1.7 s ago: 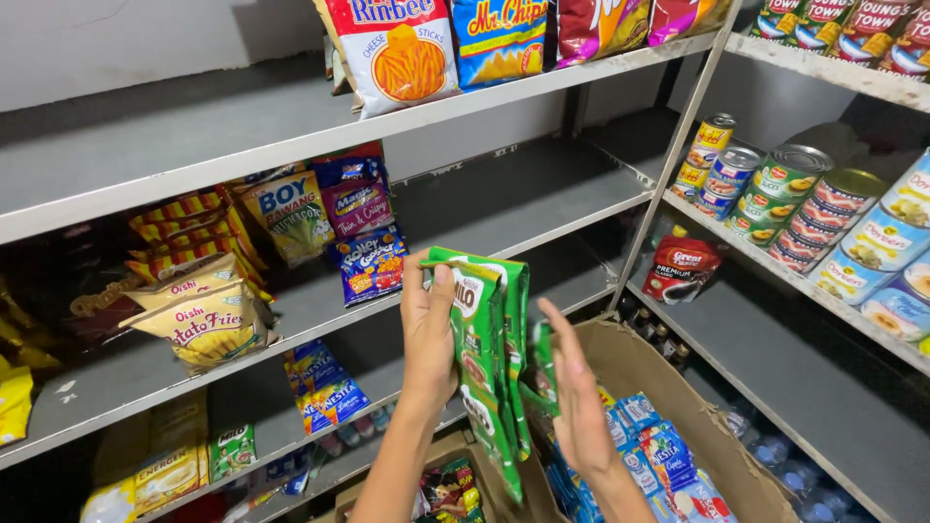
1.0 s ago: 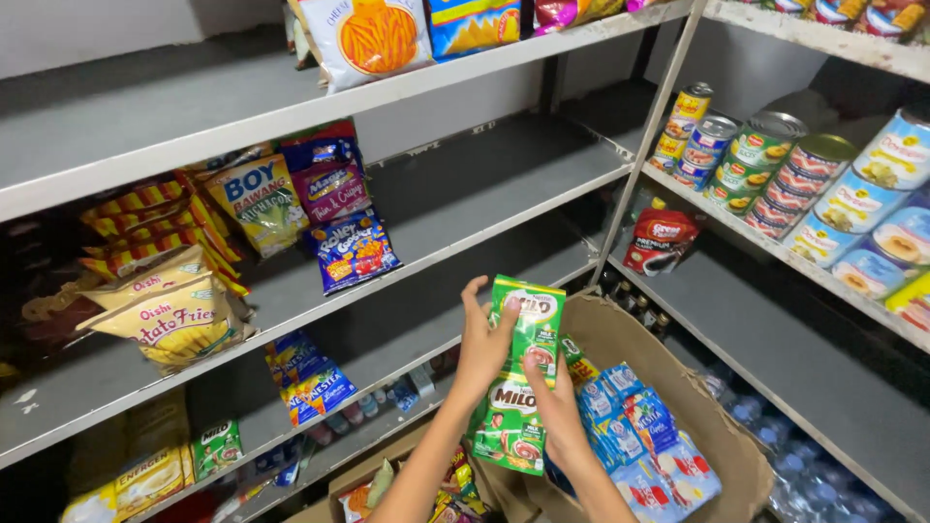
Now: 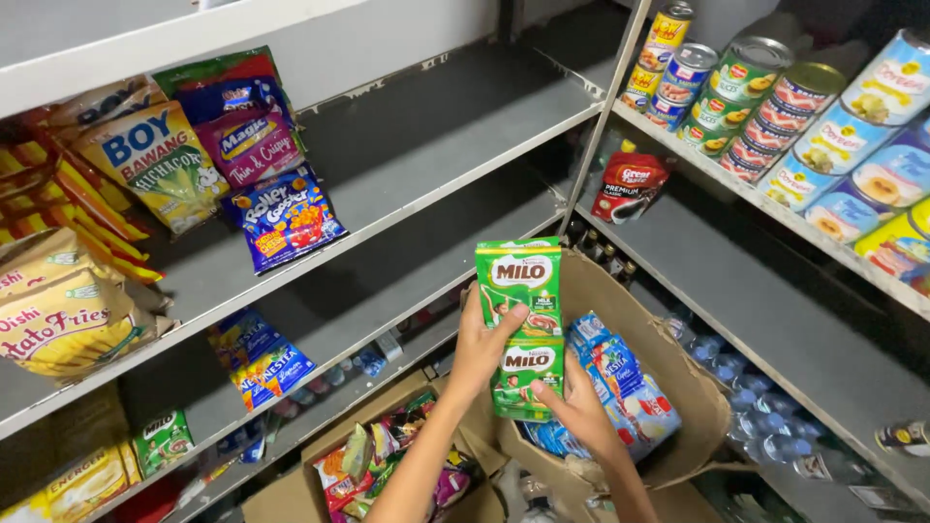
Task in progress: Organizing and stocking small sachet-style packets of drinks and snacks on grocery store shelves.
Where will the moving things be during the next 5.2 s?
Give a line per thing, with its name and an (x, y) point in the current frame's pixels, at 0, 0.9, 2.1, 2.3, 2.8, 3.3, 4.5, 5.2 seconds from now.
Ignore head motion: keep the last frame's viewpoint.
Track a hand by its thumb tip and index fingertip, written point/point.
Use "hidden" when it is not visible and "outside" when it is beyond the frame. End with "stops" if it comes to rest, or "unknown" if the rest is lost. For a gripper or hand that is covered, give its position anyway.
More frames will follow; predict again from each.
folded strip of green Milo sachets: (523, 328) (553, 324) (514, 326) (517, 329) (517, 328) (514, 324) (532, 333) (532, 333)
left hand: (523, 304)/(510, 275) (507, 327)/(507, 331) (500, 351)/(498, 357) (501, 356)/(496, 362) (500, 355)/(488, 353) (520, 347)/(515, 329) (524, 381)/(521, 372) (493, 389)/(493, 381)
right hand: (532, 383)/(538, 343) (581, 331)/(580, 317) (538, 314)/(528, 306) (535, 313)/(528, 306) (534, 317)/(530, 303) (529, 324)/(541, 307) (550, 351)/(553, 334) (524, 376)/(518, 366)

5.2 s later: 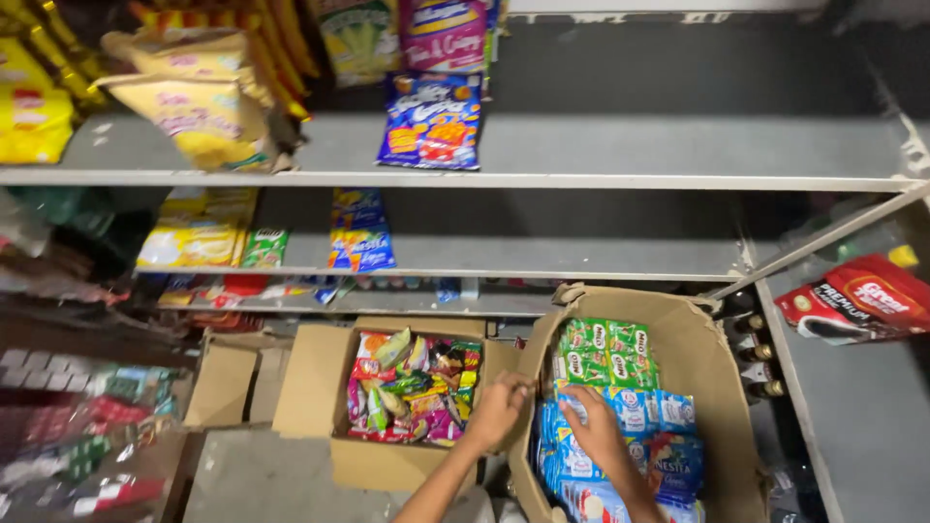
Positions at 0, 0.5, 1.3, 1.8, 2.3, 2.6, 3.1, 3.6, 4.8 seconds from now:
long strip of blue Nestea lemon sachets: (363, 232) (363, 232) (364, 224) (357, 217) (329, 235) (352, 319) (388, 382) (376, 424) (299, 390)
left hand: (522, 392)/(529, 385) (412, 355)/(414, 355) (361, 285)/(361, 268) (363, 283)/(366, 270) (341, 265)/(367, 262) (342, 269)/(379, 273) (402, 348)/(420, 333) (418, 416)/(420, 401) (327, 385)/(327, 367)
right hand: (563, 404)/(564, 391) (455, 383)/(458, 370) (388, 258)/(410, 246) (383, 237)/(389, 235) (372, 240)/(378, 232) (391, 352)/(400, 340) (420, 452)/(426, 435) (469, 468)/(489, 441) (330, 354)/(341, 349)

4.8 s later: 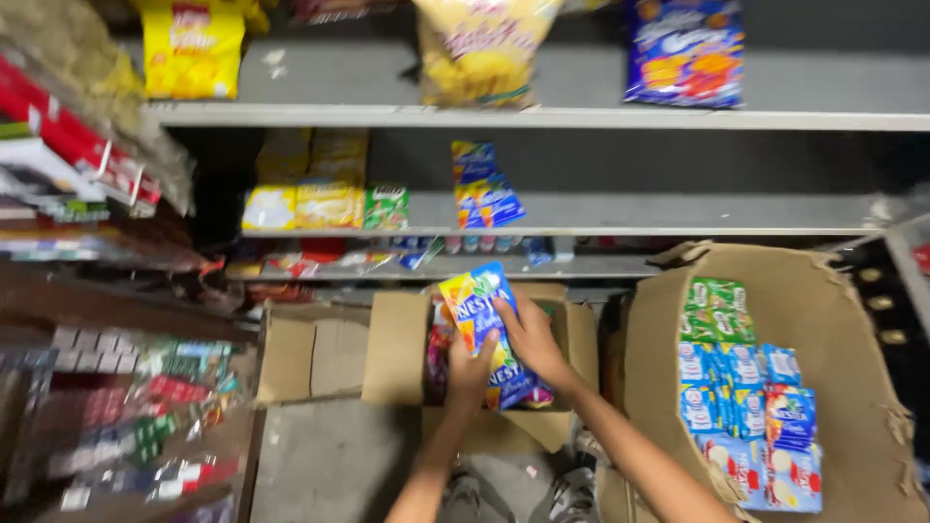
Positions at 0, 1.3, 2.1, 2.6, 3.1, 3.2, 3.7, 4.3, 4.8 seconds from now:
long strip of blue Nestea lemon sachets: (488, 334) (432, 315) (595, 392) (656, 408) (657, 391) (646, 395) (656, 381) (723, 385) (763, 395)
small bunch of blue Nestea lemon sachets: (484, 189) (500, 201) (596, 458) (658, 481) (717, 439) (698, 430) hidden hidden hidden
left hand: (494, 331)/(484, 313) (421, 303)/(422, 293) (585, 406)/(607, 415) (662, 414)/(665, 413) (670, 373)/(662, 367) (659, 378)/(650, 372) (665, 357)/(656, 353) (743, 361)/(733, 353) (799, 383)/(775, 361)
right hand: (502, 297)/(502, 293) (480, 196)/(500, 172) (630, 450)/(641, 415) (728, 486)/(725, 472) (762, 438)/(765, 429) (740, 430)/(743, 423) (674, 436)/(681, 427) (772, 386)/(765, 373) (797, 379)/(792, 371)

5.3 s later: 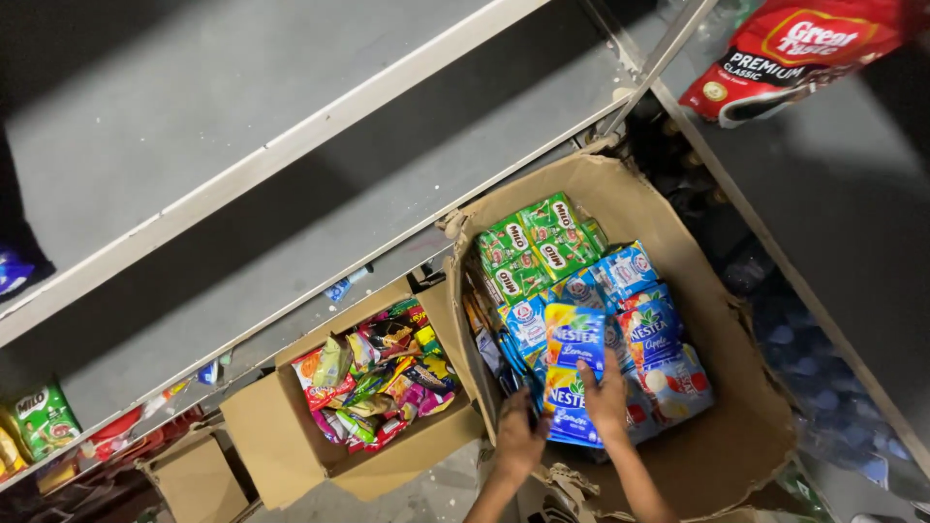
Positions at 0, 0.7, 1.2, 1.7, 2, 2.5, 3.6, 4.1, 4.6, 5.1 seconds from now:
long strip of blue Nestea lemon sachets: (575, 375) (544, 354) (518, 232) stops
single green Milo sachet: (45, 421) (45, 421) (45, 421) (45, 421) (45, 421) (45, 421) (45, 421) (45, 421) (41, 391) outside
left hand: (547, 417)/(530, 392) (486, 392)/(489, 377) (473, 399)/(484, 375) (473, 409)/(481, 385) (478, 429)/(484, 405) (421, 456)/(423, 444) outside/(199, 521) outside outside/(89, 517) outside
right hand: (581, 360)/(594, 347) (549, 339)/(556, 327) (553, 263)/(552, 265) (531, 298)/(533, 289) (558, 340)/(550, 333) (545, 367)/(537, 358) (224, 501)/(226, 488) (95, 399)/(114, 383) (84, 372)/(91, 352) (7, 486)/(25, 476)

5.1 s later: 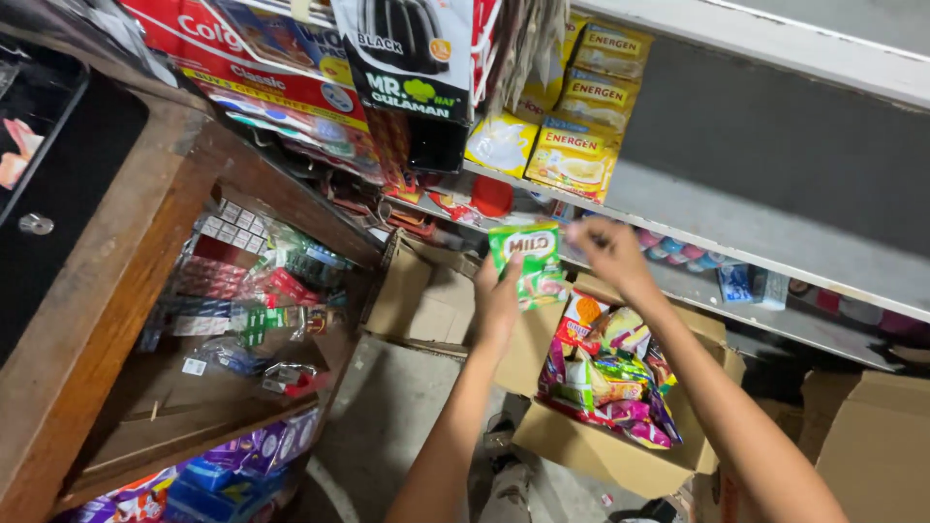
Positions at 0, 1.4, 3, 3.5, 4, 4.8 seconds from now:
single green Milo sachet: (527, 263) (505, 350) hidden hidden hidden hidden
single yellow Energen sachet: (571, 158) (496, 308) hidden outside outside outside
folded strip of yellow Energen sachets: (599, 96) (579, 116) (692, 498) outside outside outside
left hand: (522, 255)/(525, 246) (494, 309)/(500, 300) outside/(688, 491) outside outside outside
right hand: (576, 225)/(580, 229) (562, 175)/(604, 182) outside unknown

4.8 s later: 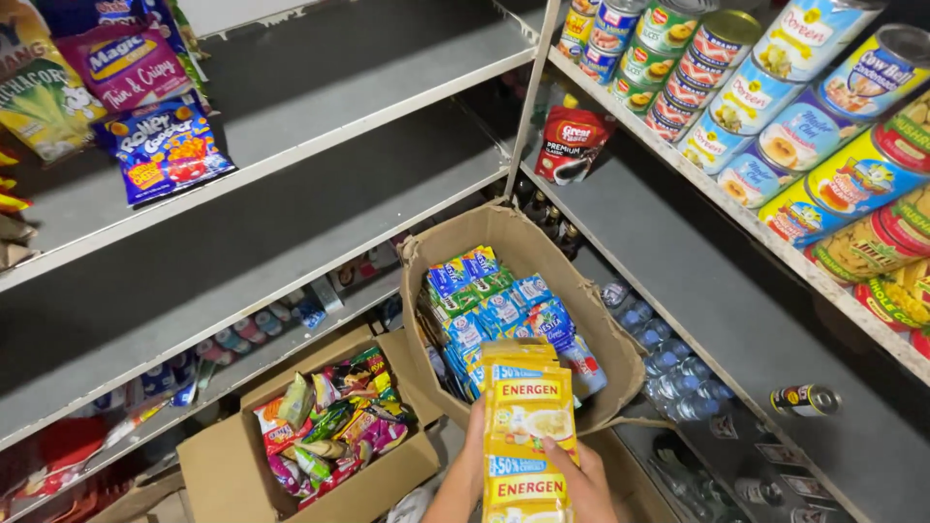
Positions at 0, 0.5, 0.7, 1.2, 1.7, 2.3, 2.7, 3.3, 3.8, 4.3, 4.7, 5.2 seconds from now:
single green Milo sachet: hidden hidden hidden hidden hidden hidden hidden hidden (458, 312) (425, 309) hidden hidden
single yellow Energen sachet: (434, 370) (477, 365) (475, 375) (474, 349) (523, 297) (455, 300) (404, 318) (439, 331) (431, 348) (394, 365) (416, 338) (412, 302)
folded strip of yellow Energen sachets: (527, 436) (513, 444) (523, 446) (564, 404) (493, 404) (462, 402) (474, 272) (473, 288) stops
left hand: (496, 389)/(533, 397) (494, 382)/(513, 384) (486, 380)/(495, 380) (474, 343)/(482, 347) (510, 296)/(521, 296) (455, 305)/(456, 303) (402, 319)/(402, 319) (435, 328)/(439, 330) (428, 346)/(433, 349) (392, 364)/(395, 366) (410, 338)/(410, 340) (409, 369)/(405, 364)
right hand: (549, 445)/(537, 433) (535, 451)/(526, 427) (535, 450)/(521, 432) (562, 415)/(559, 398) (510, 398)/(506, 381) (462, 395)/(477, 366) (487, 281)/(475, 257) (463, 302)/(455, 301) (453, 311)/(454, 309) (424, 322)/(425, 305) (428, 330)/(422, 334) (424, 322)/(427, 306)

